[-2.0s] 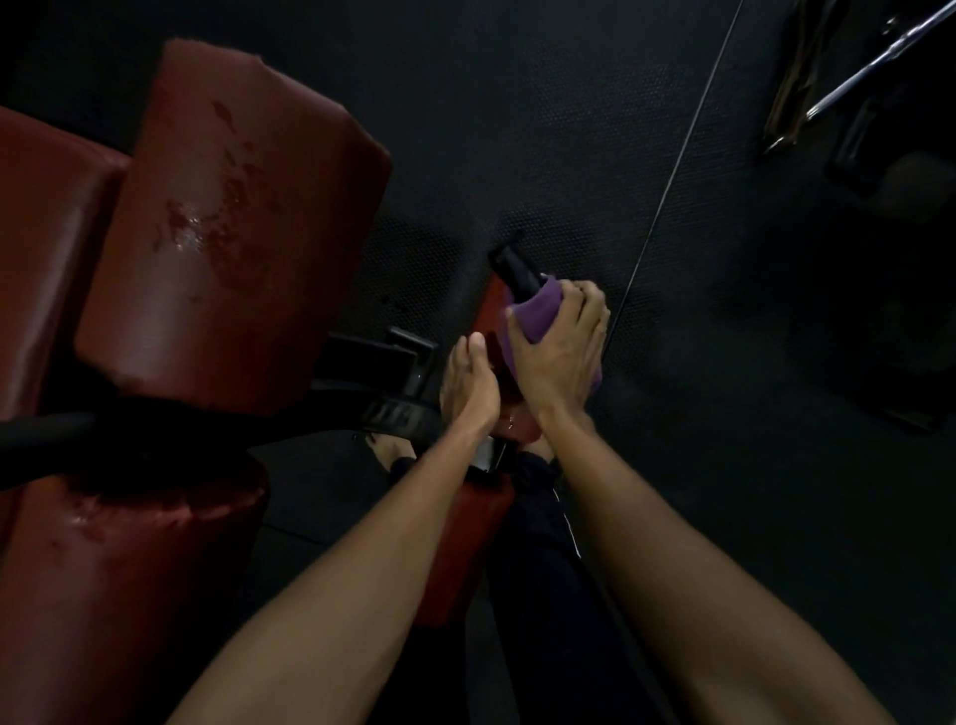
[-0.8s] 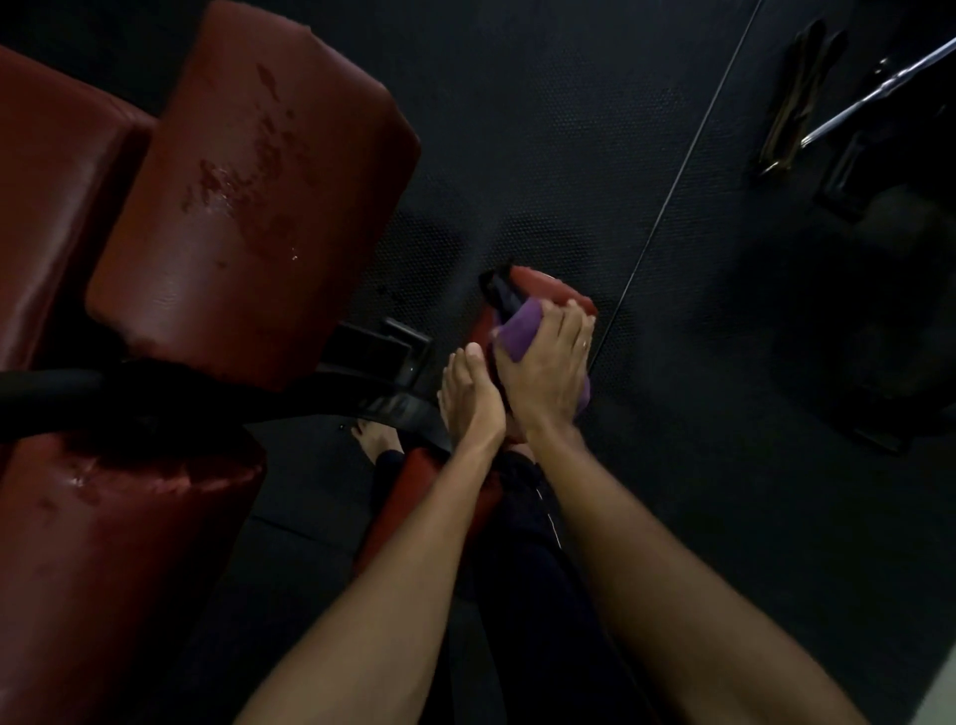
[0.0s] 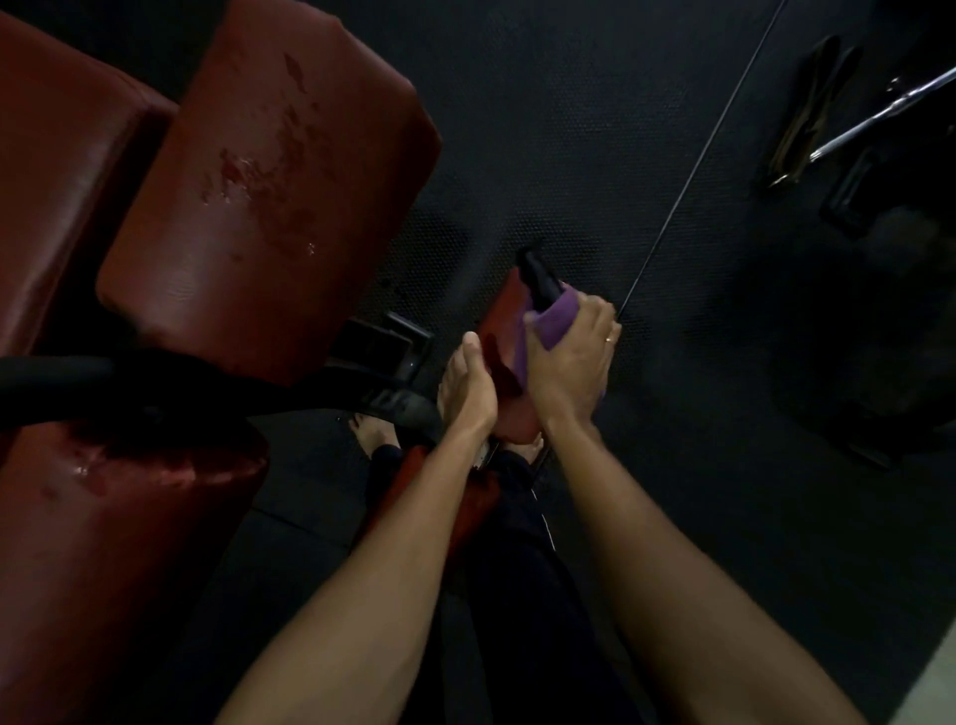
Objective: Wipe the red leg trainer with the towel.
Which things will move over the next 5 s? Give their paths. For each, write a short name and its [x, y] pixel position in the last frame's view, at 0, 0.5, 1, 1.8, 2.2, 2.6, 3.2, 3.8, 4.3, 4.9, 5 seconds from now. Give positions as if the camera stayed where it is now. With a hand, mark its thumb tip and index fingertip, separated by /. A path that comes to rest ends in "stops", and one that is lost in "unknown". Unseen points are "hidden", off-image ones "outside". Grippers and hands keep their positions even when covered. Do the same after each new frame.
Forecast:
purple and black towel: [551, 317] [519, 378] [521, 405] [519, 365] [511, 370] [545, 324] [516, 397] [423, 357] [305, 152] [298, 96] [305, 189]
left hand: [464, 329]/[473, 340] [458, 317]/[478, 345] [455, 322]/[478, 354] [448, 327]/[487, 343] [433, 341]/[468, 357] [439, 349]/[466, 362] [424, 369]/[443, 397] [264, 314]/[278, 300] [160, 130]/[177, 139] [152, 108]/[213, 157] [144, 91]/[226, 176]
right hand: [531, 316]/[572, 298] [495, 375]/[533, 339] [498, 416]/[540, 382] [493, 375]/[510, 328] [489, 393]/[506, 342] [522, 339]/[544, 292] [494, 400]/[533, 371] [380, 353]/[492, 280] [229, 217]/[368, 162] [254, 118]/[376, 90] [246, 211]/[386, 194]

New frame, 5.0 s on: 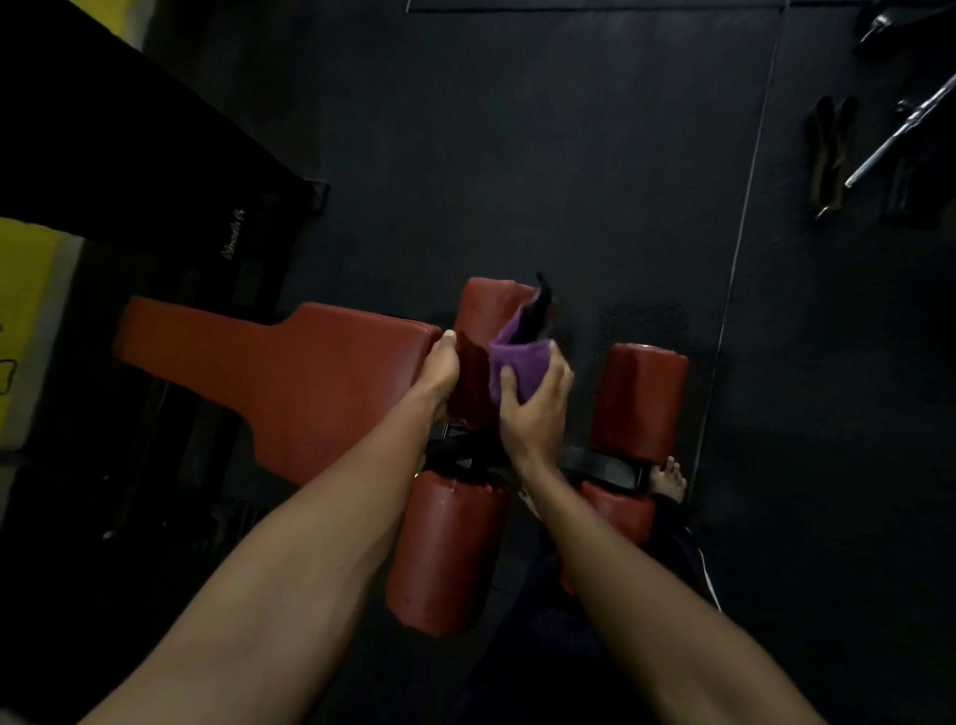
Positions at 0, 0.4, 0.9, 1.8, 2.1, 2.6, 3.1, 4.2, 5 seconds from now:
purple and black towel: [521, 351] [502, 307] [493, 378] [493, 305] [510, 377] [557, 322] [488, 312] [455, 365] [475, 421]
left hand: [450, 332]/[475, 352] [452, 331]/[482, 351] [442, 323]/[486, 353] [437, 329]/[482, 350] [456, 340]/[463, 350] [458, 323]/[454, 343] [448, 374]/[444, 367] [454, 397]/[448, 383] [425, 442]/[428, 429]
right hand: [507, 366]/[550, 342] [489, 322]/[515, 287] [477, 395]/[492, 350] [477, 319]/[502, 279] [493, 401]/[532, 374] [557, 320]/[572, 325] [475, 341]/[488, 299] [464, 392]/[452, 356] [472, 450]/[487, 406]

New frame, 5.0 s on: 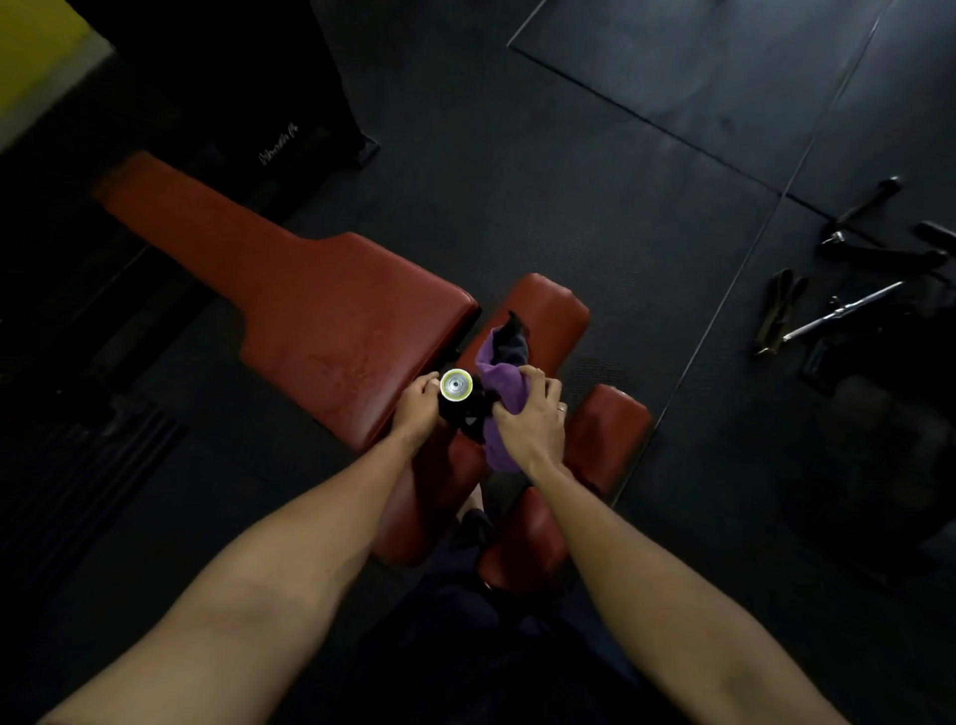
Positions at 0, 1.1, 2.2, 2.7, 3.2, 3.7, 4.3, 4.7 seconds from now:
purple and black towel: [505, 381] [397, 504] [375, 483] [417, 460] [449, 438] [437, 454] [445, 482] [491, 469]
left hand: [436, 390]/[438, 382] [357, 516]/[356, 494] [353, 503]/[360, 478] [356, 497]/[364, 478] [364, 489]/[368, 467] [378, 467]/[376, 454] stops
right hand: [494, 404]/[518, 373] [377, 545]/[385, 502] [357, 517]/[372, 485] [393, 485]/[430, 455] [444, 443]/[470, 423] [435, 467]/[465, 447] [413, 495]/[466, 490] [468, 491]/[485, 495]

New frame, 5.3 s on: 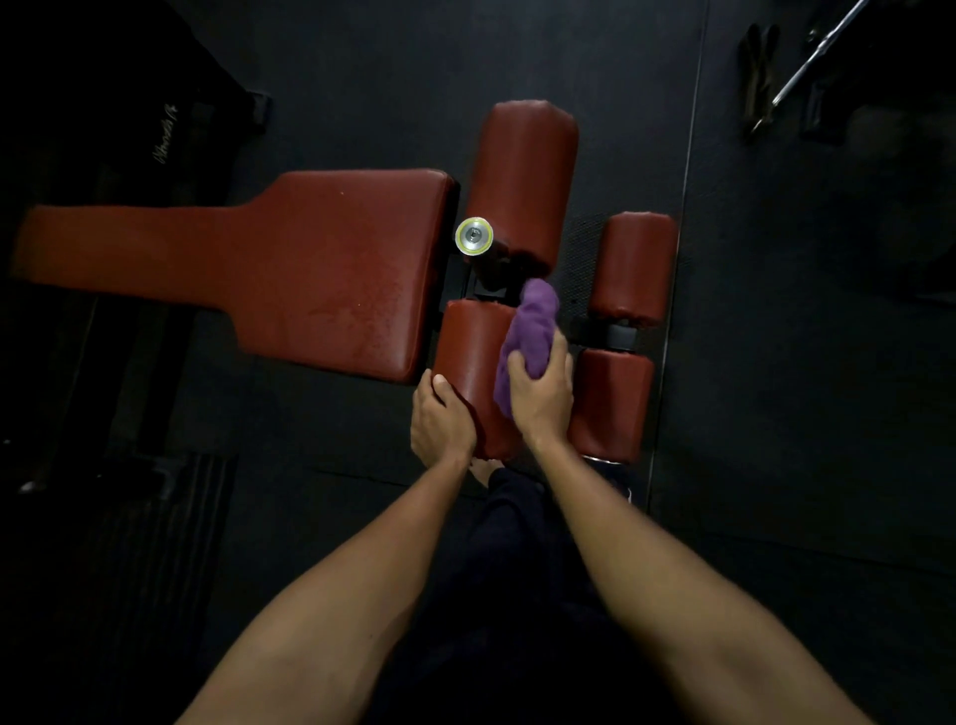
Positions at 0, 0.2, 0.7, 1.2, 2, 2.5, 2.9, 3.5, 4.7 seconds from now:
purple and black towel: [527, 338] [511, 379] [471, 383] [387, 396] [348, 244] [373, 226] [363, 174] [351, 186] [405, 177]
left hand: [433, 377]/[424, 371] [434, 375]/[426, 369] [429, 398]/[422, 378] [341, 418]/[343, 397] [274, 278]/[284, 269] [303, 225]/[308, 210] [318, 210]/[317, 188] [315, 214]/[315, 190] [334, 226]/[330, 202]
right hand: [510, 365]/[546, 341] [490, 414]/[526, 379] [459, 412]/[482, 341] [372, 411]/[389, 347] [329, 251]/[366, 207] [340, 277]/[364, 212] [323, 194]/[336, 162] [321, 217]/[332, 176] [387, 193]/[416, 178]

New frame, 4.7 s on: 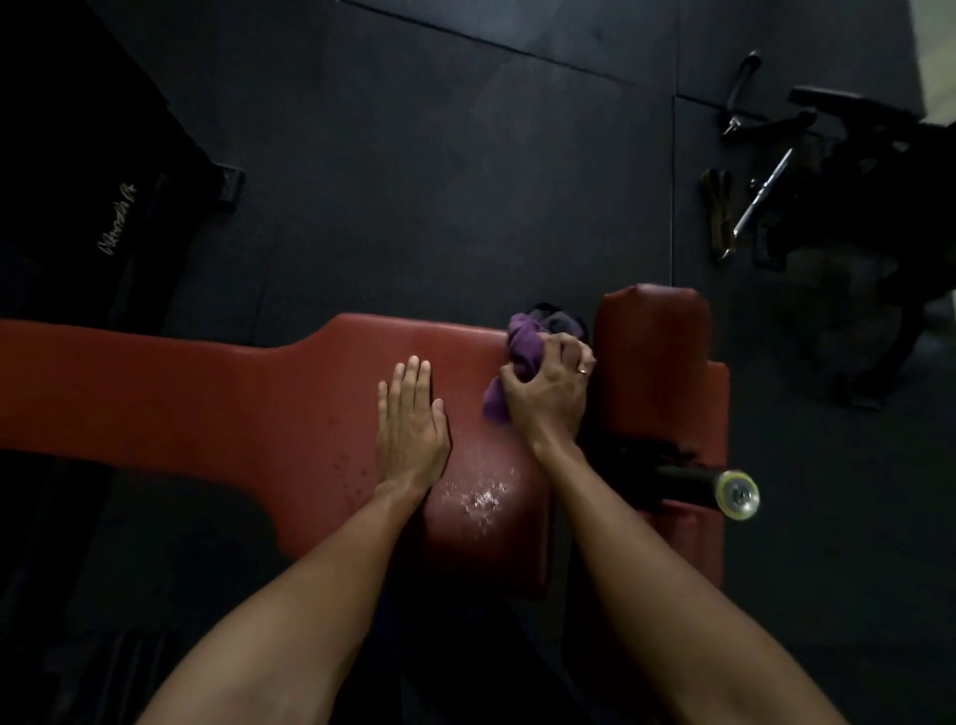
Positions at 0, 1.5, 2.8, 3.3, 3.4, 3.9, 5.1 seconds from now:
purple and black towel: [530, 351] [478, 535] [461, 548] [416, 536] [437, 537] [404, 451] [324, 516]
left hand: [434, 400]/[419, 364] [408, 500]/[401, 459] [336, 513]/[310, 484] [318, 516]/[287, 491] [319, 516]/[288, 492] [316, 515]/[286, 491] [286, 562]/[260, 545]
right hand: [510, 369]/[539, 351] [463, 571]/[472, 515] [455, 595]/[452, 525] [418, 593]/[400, 530] [429, 601]/[418, 537] [404, 491]/[394, 443] [342, 556]/[308, 523]

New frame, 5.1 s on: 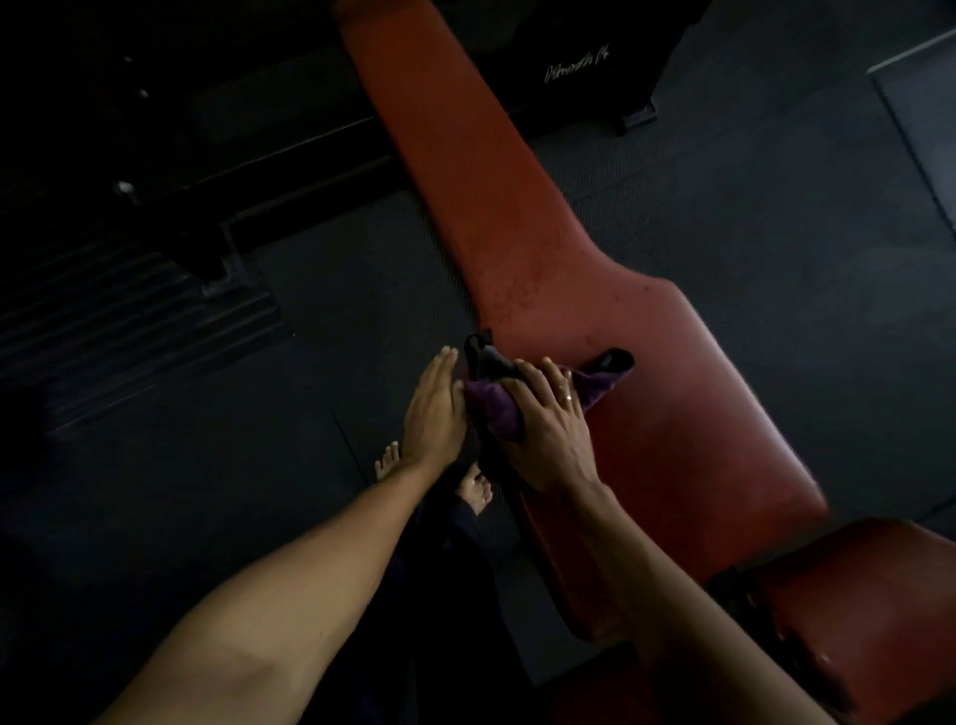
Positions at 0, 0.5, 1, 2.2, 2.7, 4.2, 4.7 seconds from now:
purple and black towel: [518, 389] [543, 317] [567, 294] [615, 248] [577, 239] [526, 263] [521, 265]
left hand: [458, 382]/[451, 353] [496, 363]/[479, 336] [507, 330]/[475, 325] [515, 327]/[479, 328] [515, 330]/[484, 330] [495, 331]/[478, 323] [500, 330]/[478, 319]
right hand: [498, 426]/[503, 379] [500, 341]/[521, 304] [544, 321]/[554, 284] [572, 254]/[607, 226] [529, 256]/[558, 217] [474, 302]/[473, 264] [483, 305]/[485, 273]

